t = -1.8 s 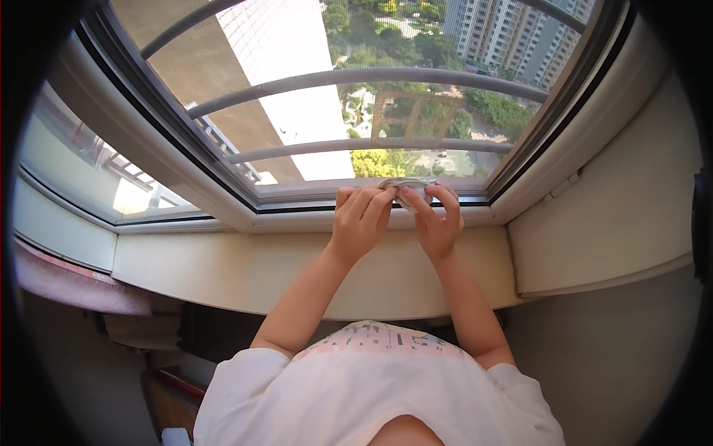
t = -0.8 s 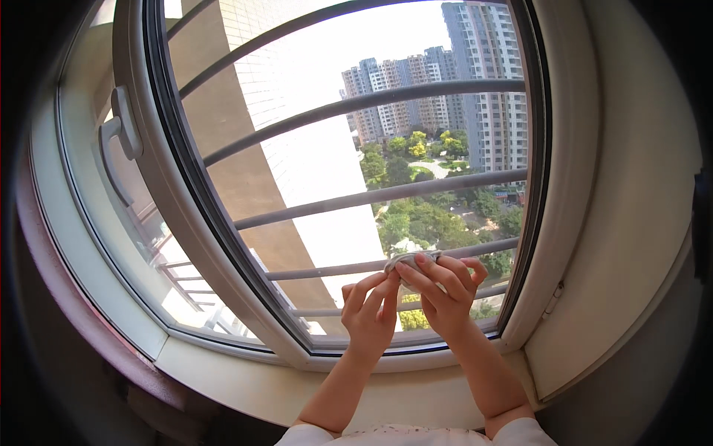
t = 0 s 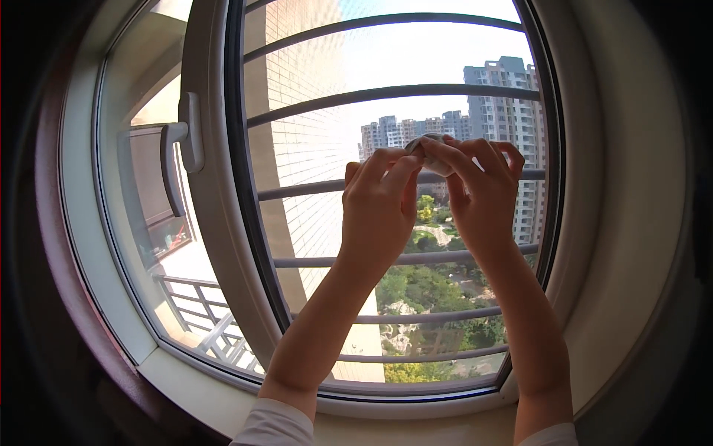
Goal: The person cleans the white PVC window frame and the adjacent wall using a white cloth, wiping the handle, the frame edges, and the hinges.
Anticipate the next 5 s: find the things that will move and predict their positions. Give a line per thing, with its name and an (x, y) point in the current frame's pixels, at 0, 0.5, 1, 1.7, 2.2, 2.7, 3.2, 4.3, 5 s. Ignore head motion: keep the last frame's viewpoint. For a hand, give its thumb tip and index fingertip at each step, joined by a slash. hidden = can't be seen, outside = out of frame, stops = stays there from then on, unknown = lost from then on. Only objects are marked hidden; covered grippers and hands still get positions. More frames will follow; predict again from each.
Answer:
white cleaning cloth: (431, 153) (419, 33) (457, 103) (472, 195) (460, 300) (433, 390) (438, 397) (467, 365) (472, 275)
left hand: (413, 165)/(415, 156) (404, 39)/(405, 31) (435, 108)/(440, 102) (450, 211)/(459, 206) (436, 313)/(448, 307) (414, 396)/(421, 392) (419, 407)/(426, 401) (452, 368)/(450, 370) (452, 282)/(458, 280)
right hand: (439, 157)/(427, 142) (433, 39)/(423, 28) (465, 109)/(453, 95) (476, 212)/(470, 198) (465, 314)/(462, 300) (440, 399)/(435, 389) (447, 407)/(440, 398) (463, 375)/(460, 370) (476, 285)/(473, 271)

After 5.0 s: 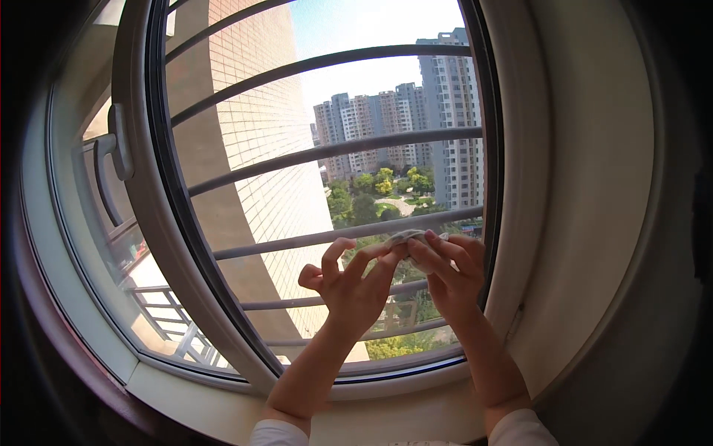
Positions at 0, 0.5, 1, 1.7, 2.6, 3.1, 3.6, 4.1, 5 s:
white cleaning cloth: (413, 244) (382, 32) (434, 58) (471, 107) (484, 122) (474, 188) (414, 206) (412, 210) (496, 182)
left hand: (393, 253)/(398, 250) (363, 39)/(353, 35) (402, 61)/(402, 56) (440, 98)/(446, 94) (460, 108)/(460, 104) (448, 182)/(452, 179) (397, 206)/(392, 208) (405, 212)/(402, 208) (475, 220)/(479, 219)
right hand: (419, 255)/(412, 241) (393, 40)/(381, 31) (438, 71)/(428, 50) (476, 109)/(463, 92) (498, 125)/(480, 103) (485, 194)/(470, 171) (429, 213)/(409, 195) (427, 219)/(409, 203) (498, 220)/(484, 202)

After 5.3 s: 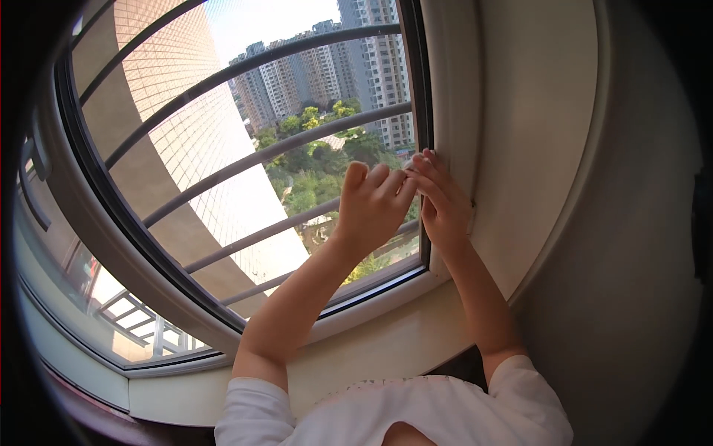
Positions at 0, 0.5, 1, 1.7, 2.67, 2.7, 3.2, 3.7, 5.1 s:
white cleaning cloth: (414, 166) (414, 215) (363, 113) (328, 159) (409, 272) (408, 264) (418, 268) (368, 204) (414, 330)
left hand: (398, 181)/(401, 183) (390, 238)/(393, 232) (369, 313)/(364, 298) (365, 311)/(363, 301) (365, 311)/(366, 305) (363, 311)/(365, 305) (367, 312)/(367, 307) (365, 316)/(366, 308) (404, 349)/(397, 316)
right hand: (427, 180)/(411, 163) (415, 229)/(403, 224) (385, 131)/(368, 112) (340, 181)/(327, 172) (418, 281)/(410, 275) (419, 273)/(410, 267) (417, 276)/(413, 270) (376, 231)/(362, 215) (420, 335)/(436, 312)

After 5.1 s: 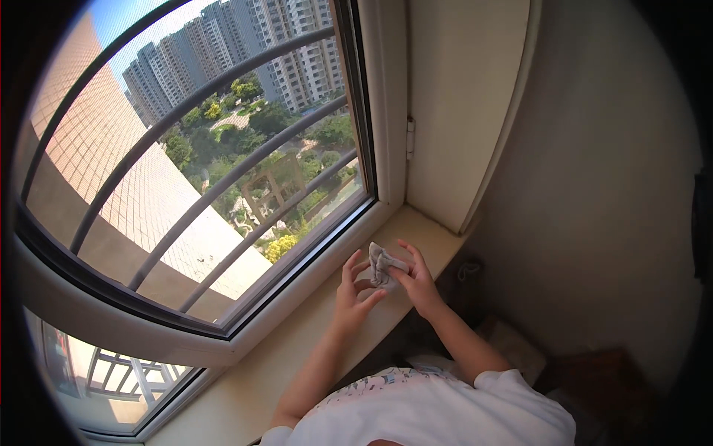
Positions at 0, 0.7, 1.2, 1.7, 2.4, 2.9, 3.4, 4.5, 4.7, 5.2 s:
white cleaning cloth: (382, 265) (427, 262) (405, 241) (418, 262) (390, 198) (417, 191) (434, 225) (415, 190) (456, 218) (412, 192)
left hand: (381, 287)/(361, 256) (414, 242)/(394, 219) (407, 245)/(386, 227) (376, 259)/(385, 253) (395, 211)/(386, 196) (430, 222)/(418, 194) (456, 248)/(450, 231) (431, 215)/(420, 188) (466, 245)/(459, 218) (444, 203)/(414, 185)
right hand: (391, 268)/(397, 241) (433, 251)/(418, 228) (417, 239)/(405, 222) (425, 248)/(419, 238) (472, 197)/(483, 167) (457, 219)/(462, 211) (440, 243)/(433, 228) (464, 252)/(456, 245) (469, 246)/(460, 238) (457, 237)/(450, 227)

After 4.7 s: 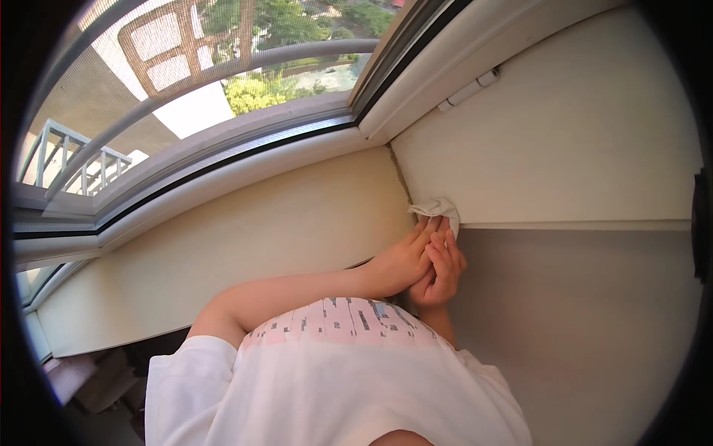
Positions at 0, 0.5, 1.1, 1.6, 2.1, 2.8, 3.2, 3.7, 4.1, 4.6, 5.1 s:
white cleaning cloth: (438, 212) (412, 144) (439, 138) (463, 207) (475, 174) (527, 210) (555, 82) (617, 148) (617, 40) (565, 64) hidden
left hand: (427, 248)/(443, 216) (440, 187)/(421, 137) (491, 215)/(449, 143) (475, 285)/(481, 221) (490, 256)/(483, 171) (513, 274)/(546, 236) (574, 189)/(555, 80) (597, 252)/(623, 147) (625, 149)/(607, 41) (539, 119)/(534, 45) (501, 116)/(518, 56)
right hand: (430, 256)/(427, 244) (426, 240)/(428, 227) (468, 279)/(487, 269) (472, 294)/(489, 285) (464, 293)/(480, 285) (511, 295)/(527, 289) (485, 297)/(494, 292) (488, 289)/(491, 278) (564, 291)/(571, 282) (525, 121)/(540, 87) (622, 62)/(636, 31)

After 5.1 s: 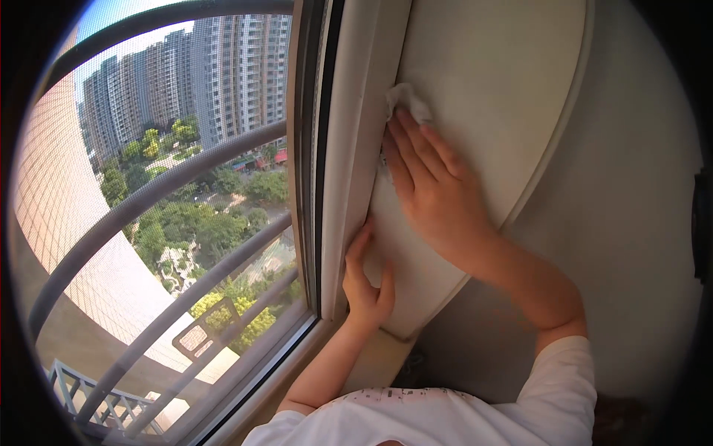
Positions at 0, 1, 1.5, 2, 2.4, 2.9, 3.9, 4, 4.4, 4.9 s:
white cleaning cloth: (404, 113) (493, 146) (441, 171) (397, 107) outside (539, 51) outside outside (440, 22) (522, 57)
left hand: (382, 263)/(363, 228) (388, 265)/(375, 237) (376, 268)/(370, 236) (378, 270)/(362, 231) (377, 271)/(364, 233) (374, 268)/(359, 237) (367, 268)/(372, 253) (359, 270)/(362, 256) (361, 268)/(364, 252) (335, 284)/(334, 263)
right hand: (407, 178)/(400, 141) (486, 204)/(475, 173) (458, 217)/(445, 188) (404, 171)/(392, 136) (432, 49)/(417, 20) (520, 102)/(509, 66) (443, 7)/outside (487, 15)/outside (426, 81)/(428, 36) (509, 110)/(512, 64)

